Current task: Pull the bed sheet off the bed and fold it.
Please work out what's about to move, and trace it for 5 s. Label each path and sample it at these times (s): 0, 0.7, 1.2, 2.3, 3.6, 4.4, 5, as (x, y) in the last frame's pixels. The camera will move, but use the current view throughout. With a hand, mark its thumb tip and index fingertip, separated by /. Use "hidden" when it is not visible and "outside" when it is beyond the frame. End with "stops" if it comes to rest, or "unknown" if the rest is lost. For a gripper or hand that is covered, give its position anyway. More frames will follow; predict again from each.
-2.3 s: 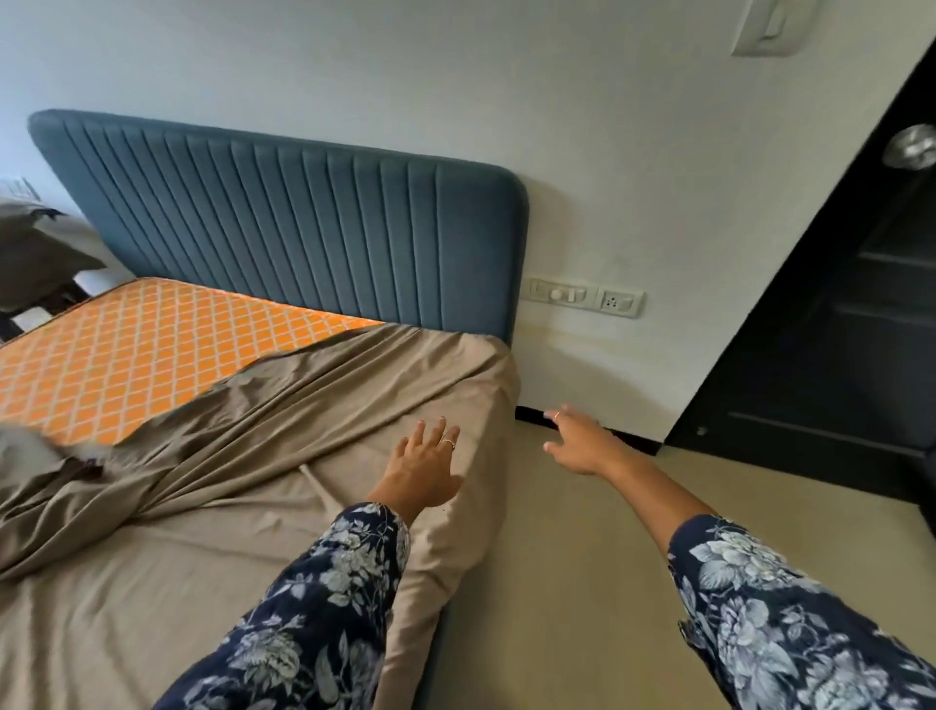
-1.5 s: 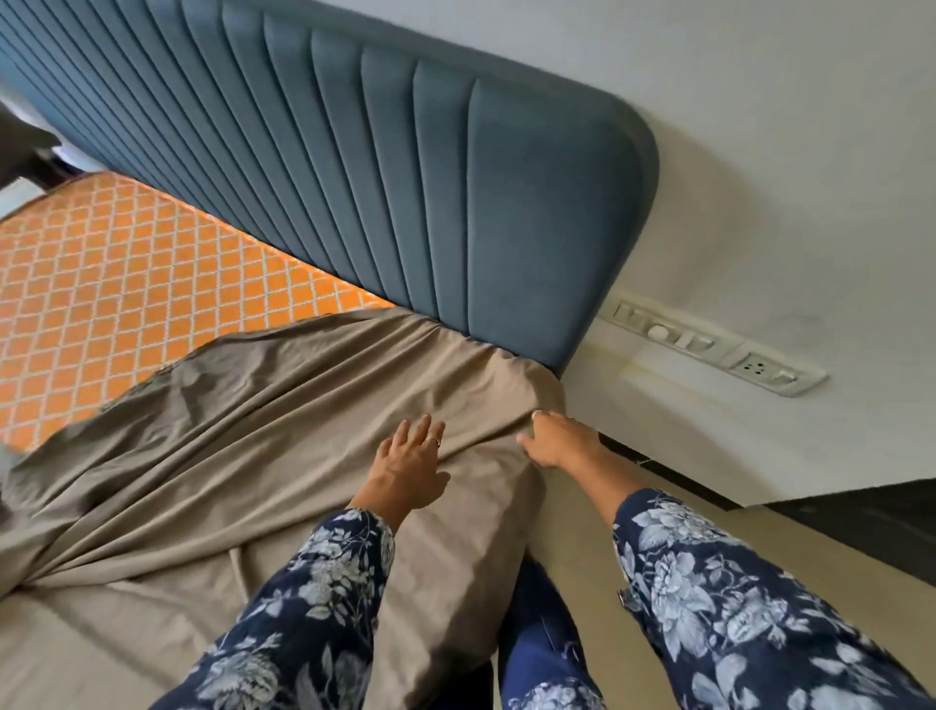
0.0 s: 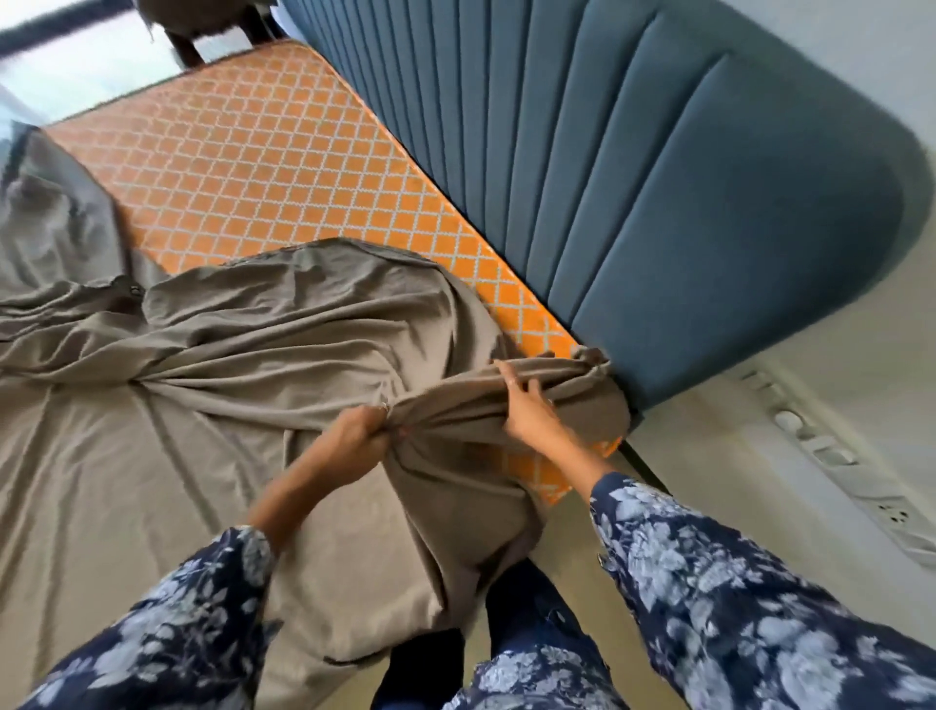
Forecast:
taupe bed sheet: (249, 425) outside (43, 600) outside outside outside outside
left hand: (398, 429)/(383, 449) outside outside outside outside outside outside
right hand: (509, 421)/(497, 374) (139, 466)/(148, 401) (350, 620)/(370, 601) outside outside outside outside

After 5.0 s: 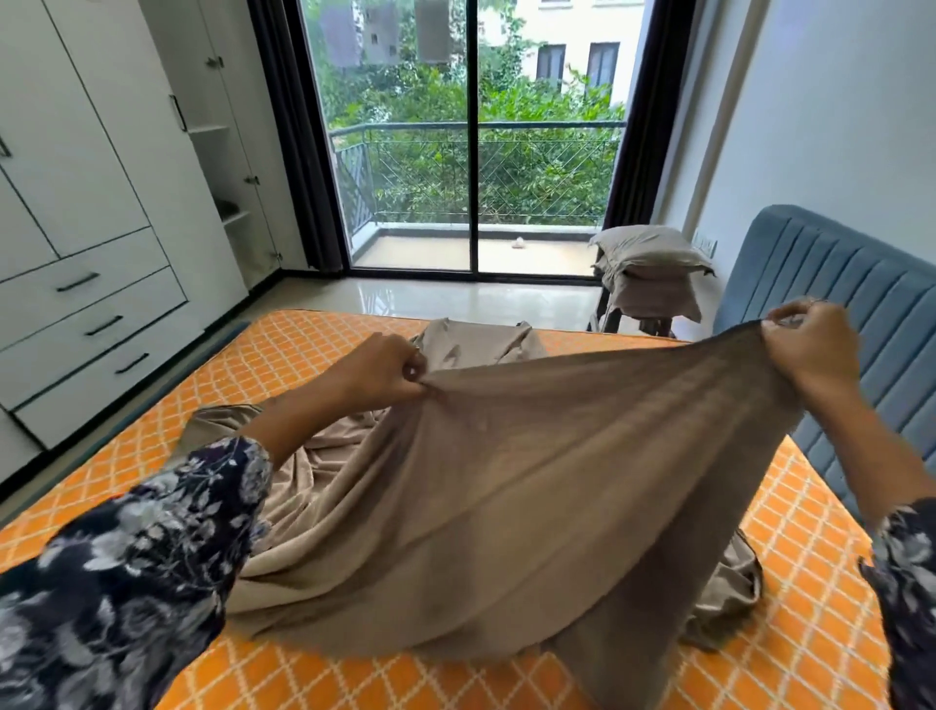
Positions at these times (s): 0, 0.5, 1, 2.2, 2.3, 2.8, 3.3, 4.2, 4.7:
taupe bed sheet: (490, 498) (409, 514) (348, 510) (351, 494) (363, 496) (423, 471) (380, 491) (443, 502) (393, 499)
left hand: (436, 386)/(406, 390) (454, 389)/(433, 388) (372, 513)/(359, 500) (410, 386)/(370, 402) (405, 425)/(371, 429) (409, 286)/(419, 289) (439, 360)/(390, 347) (379, 386)/(382, 394) (436, 330)/(429, 334)
right hand: (766, 324)/(765, 322) (441, 413)/(449, 407) (471, 439)/(457, 434) (424, 347)/(415, 349) (448, 344)/(441, 350) (628, 325)/(633, 340) (453, 341)/(445, 348) (729, 356)/(714, 346) (408, 353)/(455, 354)

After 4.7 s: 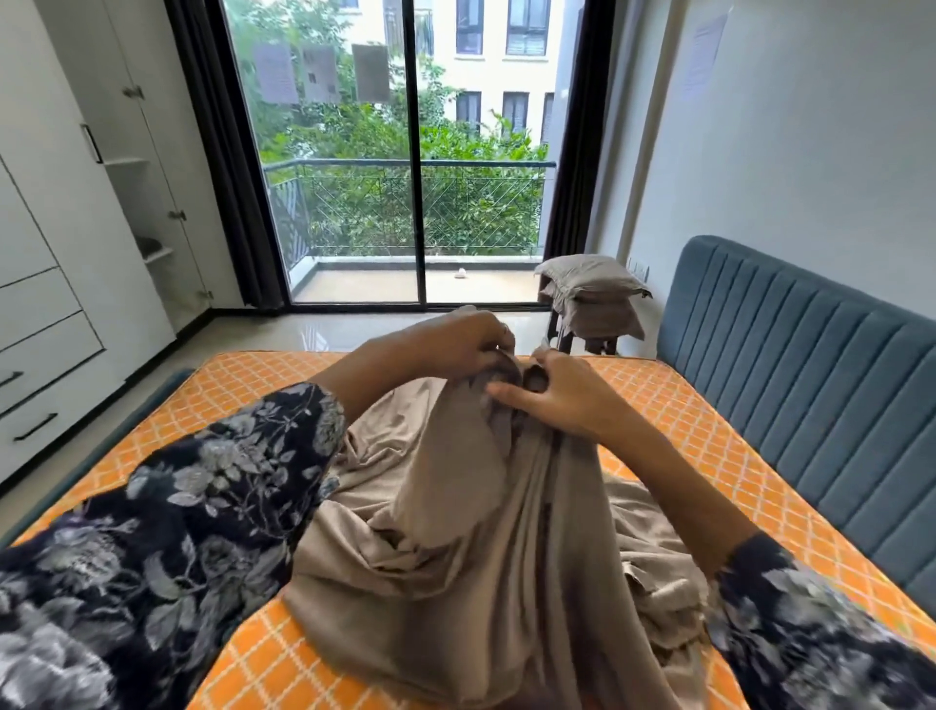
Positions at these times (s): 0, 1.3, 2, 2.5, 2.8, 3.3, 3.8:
taupe bed sheet: (490, 542) (453, 507) (481, 538) (463, 542) (465, 533) (515, 510) (476, 539)
left hand: (512, 364)/(501, 368) (328, 286)/(328, 304) (520, 409)/(483, 417) (449, 369)/(439, 385) (395, 325)/(353, 349) (489, 336)/(490, 275) (493, 357)/(444, 360)
right hand: (489, 389)/(526, 386) (526, 345)/(530, 311) (534, 421)/(542, 423) (562, 577)/(559, 587) (644, 442)/(633, 444) (521, 308)/(526, 318) (516, 451)/(531, 466)

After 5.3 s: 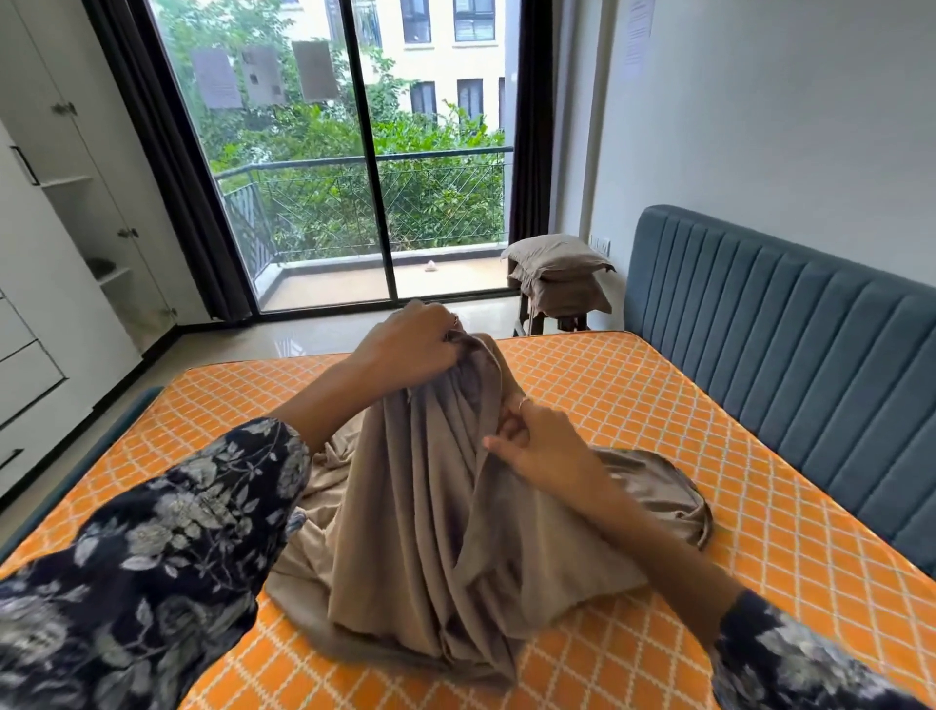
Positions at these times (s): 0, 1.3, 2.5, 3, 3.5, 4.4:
taupe bed sheet: (453, 520) (499, 493) (555, 182) (488, 406) (440, 569) (502, 607)
left hand: (462, 340)/(442, 357) (420, 371)/(412, 383) outside unknown
right hand: (483, 440)/(499, 435) (612, 425)/(610, 440) outside unknown

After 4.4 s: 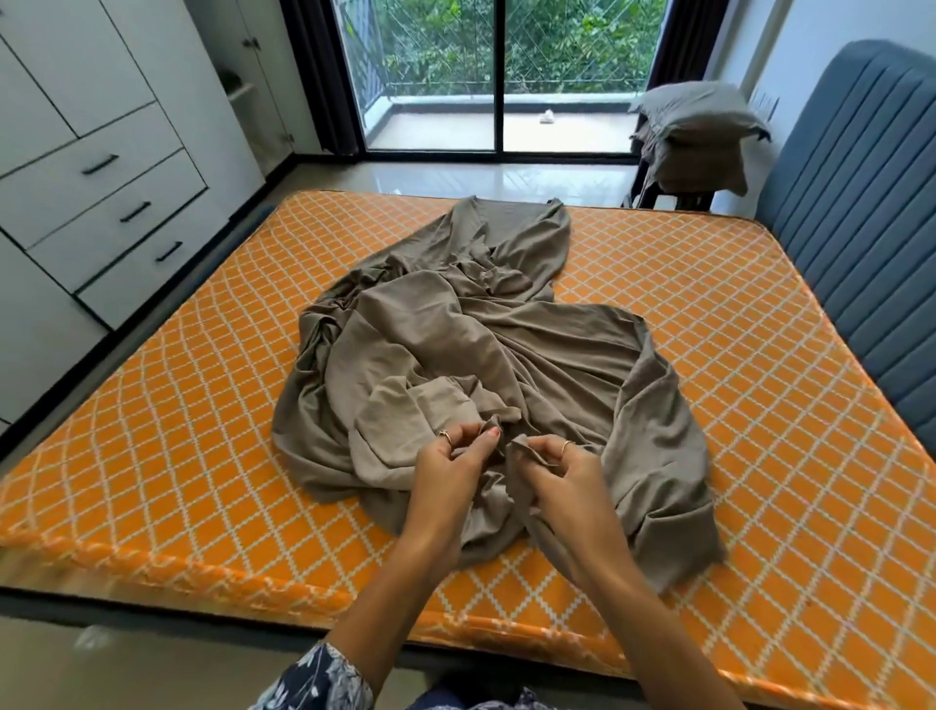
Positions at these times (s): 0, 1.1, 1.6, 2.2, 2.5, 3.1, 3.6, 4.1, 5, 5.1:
taupe bed sheet: (483, 381) (486, 397) (487, 430) (520, 432) (480, 416) (475, 435) (470, 420) (477, 339) (435, 303) (434, 303)
left hand: (495, 432)/(504, 430) (545, 361)/(552, 363) (608, 334)/(607, 386) (587, 120)/(594, 134) (511, 22)/(519, 39) outside/(493, 7) outside outside outside outside
right hand: (515, 448)/(501, 447) (561, 353)/(550, 372) (585, 372)/(570, 351) (604, 375)/(599, 357) (585, 425)/(568, 422) (555, 336)/(566, 292) (557, 344)/(549, 317) (737, 145)/(724, 129) (486, 282)/(486, 220) (475, 290)/(477, 259)

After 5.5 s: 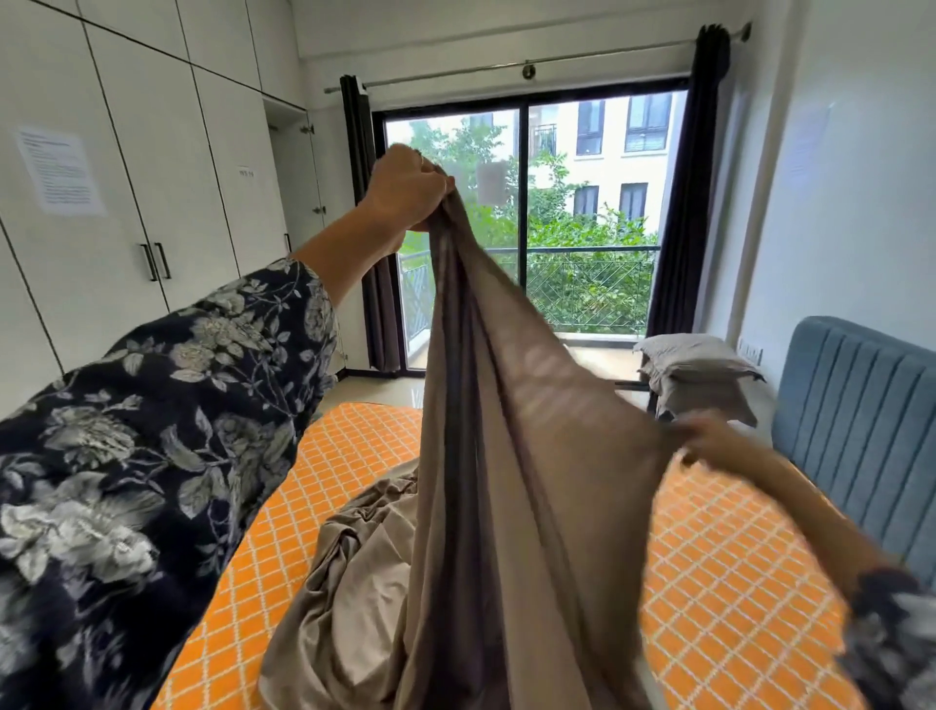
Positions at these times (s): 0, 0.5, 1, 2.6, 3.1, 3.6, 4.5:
taupe bed sheet: (490, 527) (484, 560) (469, 591) (306, 306) (326, 293) (350, 277) (368, 396)
left hand: (446, 182)/(442, 185) (488, 135)/(492, 142) (495, 125)/(491, 123) unknown
right hand: (694, 454)/(663, 450) (549, 615)/(549, 615) (516, 618)/(479, 576) (338, 173)/(372, 188) unknown

